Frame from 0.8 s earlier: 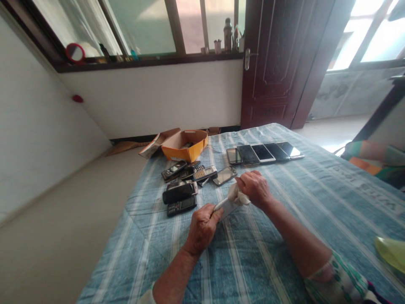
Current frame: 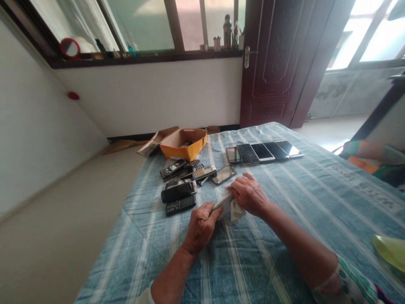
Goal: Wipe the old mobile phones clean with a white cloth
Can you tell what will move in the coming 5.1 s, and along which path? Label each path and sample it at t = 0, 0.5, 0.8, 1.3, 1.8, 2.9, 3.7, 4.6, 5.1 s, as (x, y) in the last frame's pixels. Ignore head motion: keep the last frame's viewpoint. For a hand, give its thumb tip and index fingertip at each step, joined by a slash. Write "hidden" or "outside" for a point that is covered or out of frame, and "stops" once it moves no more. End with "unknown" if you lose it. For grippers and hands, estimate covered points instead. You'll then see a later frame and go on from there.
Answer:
white smartphone: (227, 205) (234, 201) (232, 201) (234, 202) (227, 205) (234, 200) (231, 199) (231, 199) (226, 203)
white cloth: (236, 209) (221, 214) (228, 218) (223, 216) (231, 208) (223, 215) (247, 181) (249, 182) (224, 185)
left hand: (221, 207)/(219, 219) (220, 207)/(219, 218) (222, 209)/(220, 218) (221, 208)/(221, 216) (222, 208)/(220, 218) (222, 207)/(221, 214) (220, 205)/(214, 218) (216, 202)/(215, 211) (215, 202)/(212, 209)
right hand: (228, 188)/(234, 194) (216, 202)/(217, 203) (226, 205)/(218, 203) (220, 213)/(213, 211) (231, 201)/(224, 198) (222, 210)/(215, 204) (258, 180)/(247, 173) (257, 181)/(250, 180) (228, 201)/(222, 192)

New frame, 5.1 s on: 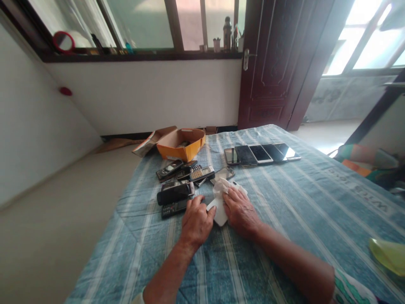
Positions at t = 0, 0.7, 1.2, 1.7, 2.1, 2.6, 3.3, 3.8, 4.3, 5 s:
white smartphone: (223, 206) (223, 207) (226, 204) (229, 198) (225, 205) (224, 207) (224, 205) (228, 199) stops
white cloth: (221, 187) (224, 186) (230, 180) (215, 204) (228, 182) (227, 186) (226, 184) (216, 206) (214, 207) (212, 209)
left hand: (213, 205)/(210, 212) (213, 209)/(205, 209) (213, 216)/(210, 207) (213, 220)/(209, 208) (214, 220)/(209, 207) (214, 220)/(209, 207) (213, 218)/(210, 207) (211, 219)/(210, 208) (211, 220)/(209, 208) (205, 223)/(208, 209)
right hand: (226, 203)/(220, 195) (227, 207)/(222, 197) (231, 194)/(228, 189) (220, 222)/(215, 208) (230, 201)/(227, 190) (229, 203)/(225, 193) (229, 201)/(224, 190) (224, 224)/(214, 212) (222, 226)/(211, 218) (223, 232)/(209, 220)

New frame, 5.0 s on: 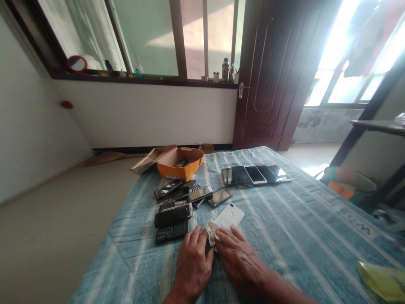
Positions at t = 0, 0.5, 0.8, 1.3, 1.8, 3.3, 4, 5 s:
white smartphone: (227, 221) (226, 221) (226, 221) (227, 222) (225, 223) (227, 223) (227, 223) (222, 230)
white cloth: (213, 232) (210, 231) (211, 233) (212, 236) (217, 242) (217, 228) (216, 227) (224, 210)
right hand: (224, 258)/(210, 245) (222, 256)/(207, 242) (218, 256)/(209, 247) (215, 257)/(208, 246) (219, 258)/(221, 263) (224, 244)/(215, 237) (226, 242)/(216, 234) (227, 224)/(221, 222)

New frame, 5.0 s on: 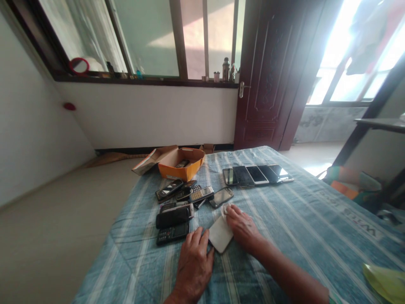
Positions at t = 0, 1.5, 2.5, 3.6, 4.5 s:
white smartphone: (224, 230) (224, 229) (228, 222) stops
white cloth: (226, 210) (228, 215) (213, 235) stops
right hand: (228, 224)/(223, 222) (233, 226)/(226, 220) (215, 252)/(208, 241) (215, 246)/(211, 236) (216, 245)/(212, 235)

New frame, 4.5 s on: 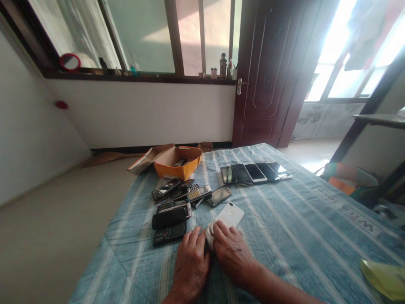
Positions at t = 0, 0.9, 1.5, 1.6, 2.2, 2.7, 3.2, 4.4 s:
white smartphone: (227, 220) (222, 229) (222, 229) (222, 229) (222, 227) (223, 227) (220, 230) (227, 220)
white cloth: (211, 234) (227, 210) (218, 210) (218, 209) (222, 206) (210, 222) (209, 213) (208, 219)
right hand: (213, 245)/(210, 235) (231, 214)/(227, 212) (226, 213)/(223, 212) (227, 213)/(223, 211) (231, 210)/(227, 210) (220, 227)/(213, 225) (217, 215)/(211, 220) (213, 234)/(209, 232)

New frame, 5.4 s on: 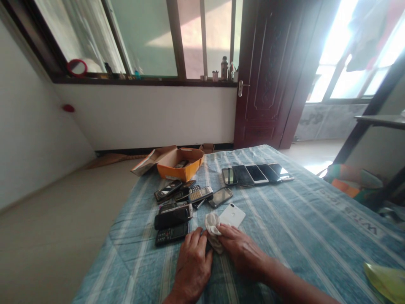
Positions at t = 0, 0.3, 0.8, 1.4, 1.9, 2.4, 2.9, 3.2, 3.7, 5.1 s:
white smartphone: (228, 221) (224, 229) (223, 232) (229, 220) (225, 227) (228, 221) (229, 218) (228, 219) (223, 228) (229, 220)
white cloth: (213, 227) (217, 212) (217, 211) (212, 222) (223, 215) (208, 223) (203, 219) (213, 225) (220, 211) (208, 219)
left hand: (205, 248)/(209, 233) (206, 247)/(208, 232) (207, 247)/(208, 232) (206, 248)/(208, 232) (207, 248)/(208, 232) (204, 249)/(210, 233) (205, 247)/(208, 232) (211, 248)/(209, 232) (216, 247)/(207, 231) (212, 247)/(206, 231)
right hand: (228, 248)/(212, 237) (228, 228)/(218, 228) (227, 225)/(216, 226) (222, 242)/(212, 230) (232, 240)/(224, 223) (216, 249)/(208, 231) (213, 235)/(207, 221) (223, 246)/(213, 229) (228, 228)/(222, 214) (216, 237)/(209, 223)

